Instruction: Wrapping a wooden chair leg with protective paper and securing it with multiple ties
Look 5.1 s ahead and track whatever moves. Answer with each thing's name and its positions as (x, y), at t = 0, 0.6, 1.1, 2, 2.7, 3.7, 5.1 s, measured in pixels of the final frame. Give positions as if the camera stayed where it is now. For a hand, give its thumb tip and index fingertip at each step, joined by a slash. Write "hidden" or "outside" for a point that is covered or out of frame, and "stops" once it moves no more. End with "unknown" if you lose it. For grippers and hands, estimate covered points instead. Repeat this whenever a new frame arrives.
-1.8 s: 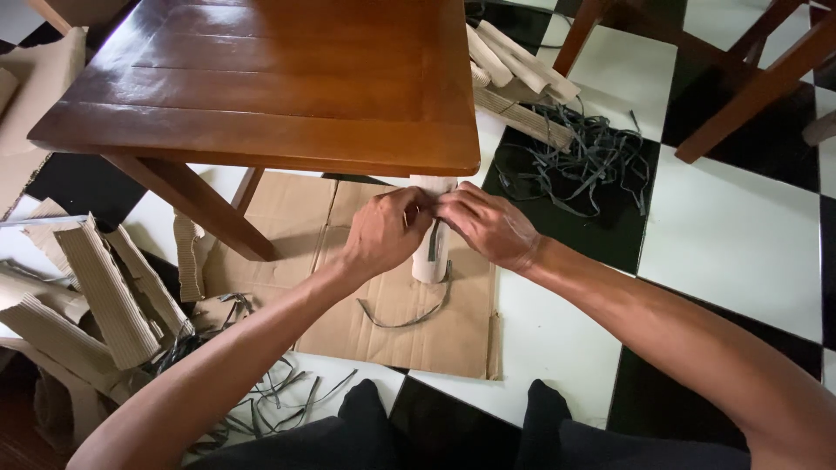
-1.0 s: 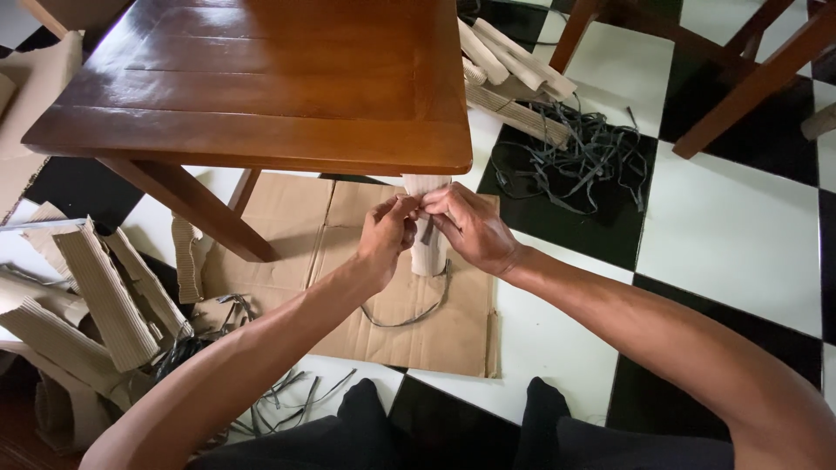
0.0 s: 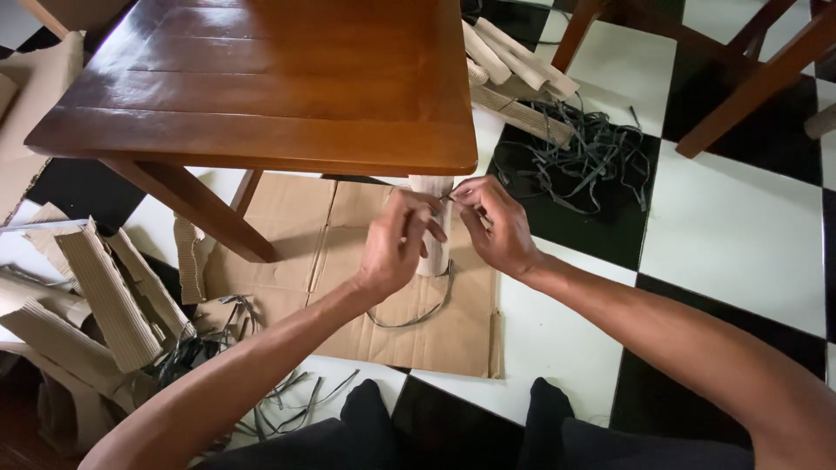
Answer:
dark gray tie strip: (444, 197) (437, 196) (439, 191) (437, 194) (423, 197) stops
left hand: (422, 210)/(432, 211) (417, 202)/(415, 203) (421, 206)/(416, 205) (417, 212)/(416, 212) (427, 223)/(427, 225) (433, 204)/(426, 202) (423, 196)/(428, 200)
right hand: (457, 201)/(461, 208) (460, 200)/(470, 208) (458, 205)/(453, 192) (449, 196)/(449, 203) (433, 196)/(429, 191) (433, 208)/(430, 208) (430, 195)/(444, 204)

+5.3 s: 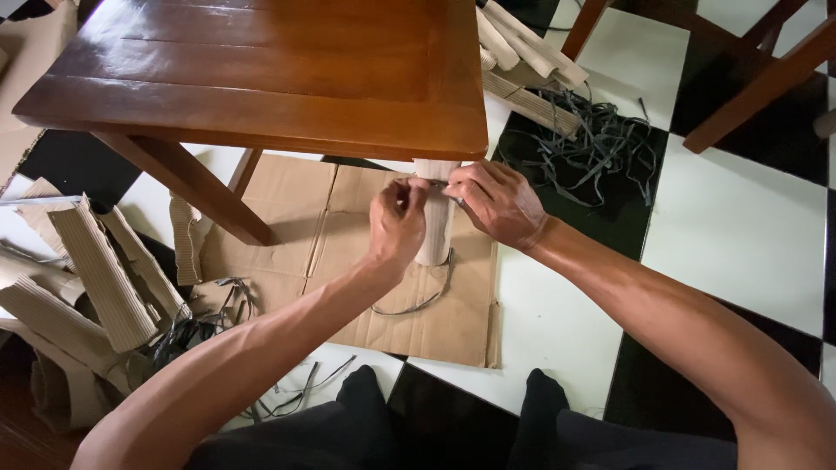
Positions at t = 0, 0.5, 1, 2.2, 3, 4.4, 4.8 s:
dark gray tie strip: (418, 308) (418, 308) (418, 308) (410, 193) (406, 204) (428, 228) (431, 221)
left hand: (423, 184)/(433, 192) (411, 187)/(414, 193) (352, 297)/(348, 287) (400, 188)/(399, 177) (387, 233)/(388, 234) (403, 241)/(402, 243) (404, 243)/(397, 249)
right hand: (448, 186)/(457, 194) (469, 189)/(475, 185) (488, 289)/(484, 283) (474, 178)/(472, 182) (471, 221)/(468, 216) (455, 231)/(450, 228) (456, 231)/(451, 230)

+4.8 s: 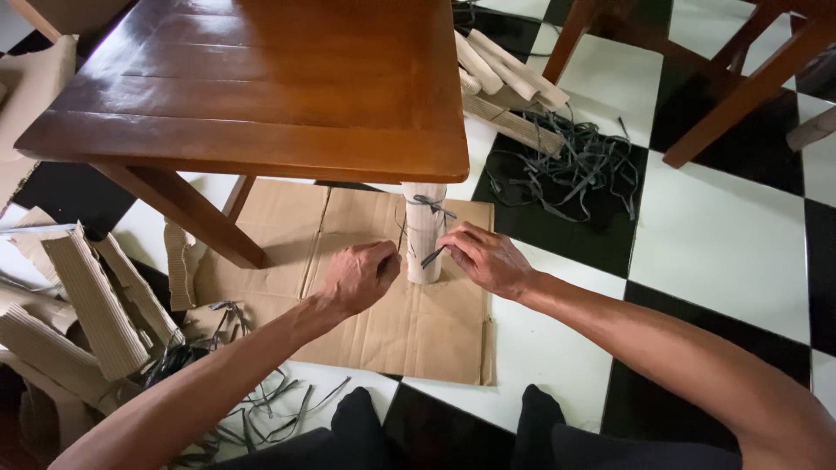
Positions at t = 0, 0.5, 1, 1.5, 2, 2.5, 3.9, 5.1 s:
dark gray tie strip: (421, 240) (420, 230) (420, 228) (421, 228) (425, 230) (419, 232) (401, 220) (416, 235)
left hand: (395, 261)/(389, 267) (396, 264)/(386, 272) (401, 263)/(390, 272) (408, 270)/(398, 280) (411, 269)/(406, 276) (410, 265)/(406, 274) (393, 265)/(390, 270) (423, 270)/(421, 278)
right hand: (446, 248)/(441, 247) (447, 248)/(440, 245) (445, 249)/(442, 246) (450, 243)/(444, 240) (452, 245)/(451, 244) (454, 246)/(454, 246) (447, 251)/(439, 249) (431, 244)/(424, 238)

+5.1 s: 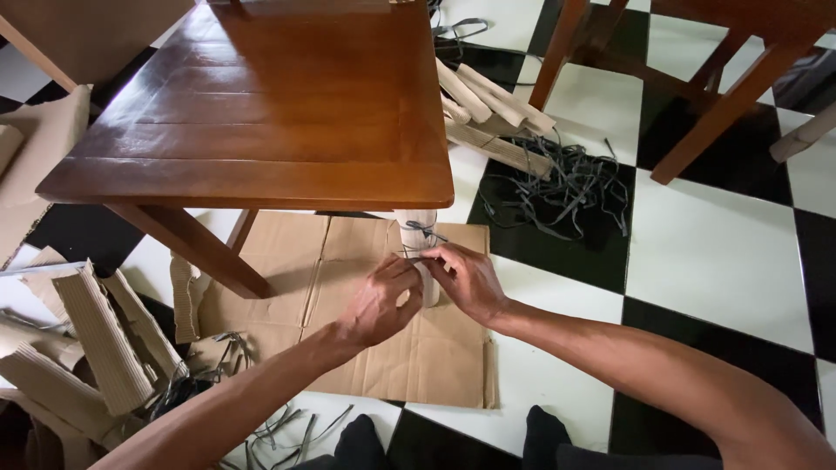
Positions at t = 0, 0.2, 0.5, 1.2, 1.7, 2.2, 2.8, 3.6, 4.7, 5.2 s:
left hand: (420, 286)/(417, 295) (427, 287)/(427, 292) (423, 284)/(419, 291) (424, 280)/(420, 285) (418, 272)/(413, 270) (418, 259)/(417, 282) (411, 256)/(406, 261) (401, 263)/(405, 260) (397, 266)/(391, 263) (408, 250)/(393, 255)
right hand: (427, 262)/(420, 256) (426, 260)/(412, 252) (425, 258)/(414, 249) (425, 268)/(418, 267) (429, 279)/(433, 274) (425, 270)/(432, 268) (435, 262)/(442, 263) (449, 241)/(450, 238) (433, 255)/(430, 250) (442, 246)/(435, 243)

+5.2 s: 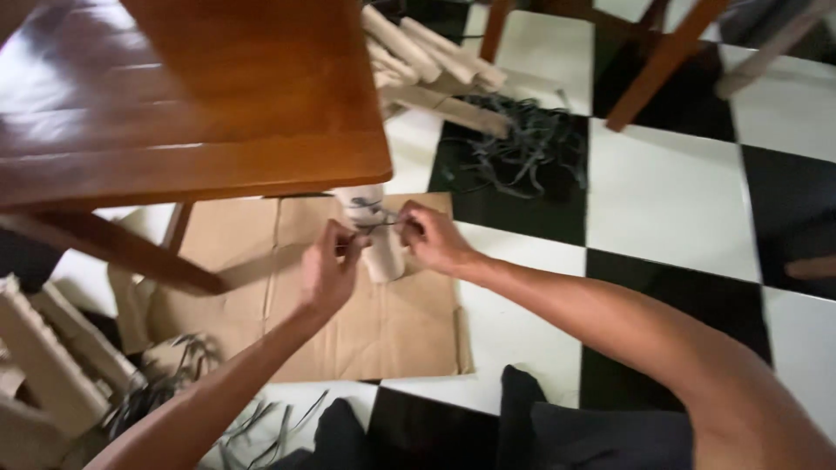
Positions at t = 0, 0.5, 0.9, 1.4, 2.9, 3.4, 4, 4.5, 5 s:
left hand: (367, 238)/(352, 243) (380, 247)/(378, 241) (383, 230)/(388, 232) (384, 233)/(388, 235) (374, 232)/(379, 238) (377, 236)/(380, 237) (383, 241)/(387, 242) (381, 239)/(383, 244) (362, 241)/(364, 241)
right hand: (403, 229)/(396, 227) (399, 219)/(398, 224) (401, 230)/(400, 240) (389, 245)/(387, 253) (378, 224)/(381, 224) (387, 239)/(387, 225) (402, 218)/(396, 221) (411, 202)/(409, 218) (409, 201)/(400, 195)

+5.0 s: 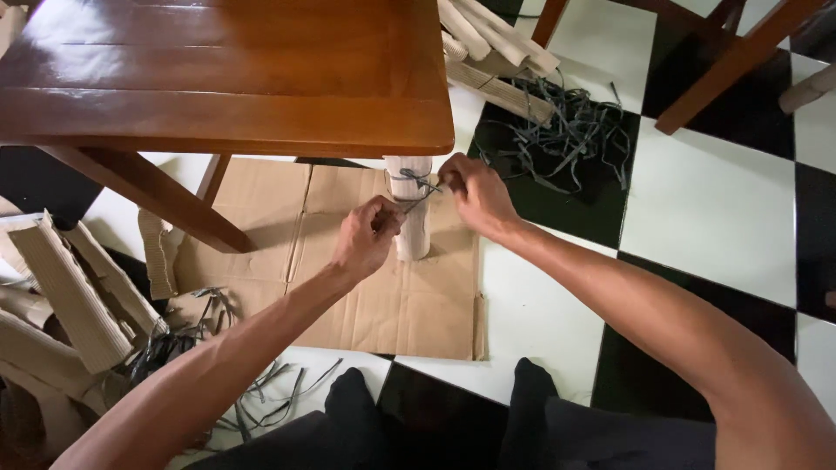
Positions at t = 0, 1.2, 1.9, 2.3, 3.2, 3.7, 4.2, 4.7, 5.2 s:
left hand: (398, 220)/(401, 220) (419, 201)/(415, 202) (422, 206)/(423, 210) (421, 205)/(421, 208) (425, 202)/(422, 204) (426, 202)/(417, 208) (431, 201)/(415, 209) (425, 204)/(411, 208) (423, 207)/(423, 204)
right hand: (450, 185)/(442, 177) (434, 193)/(439, 196) (437, 216)/(432, 219) (433, 220)/(428, 223) (435, 216)/(432, 219) (428, 217)/(426, 221) (433, 208)/(430, 212) (435, 205)/(433, 208) (442, 199)/(443, 200)

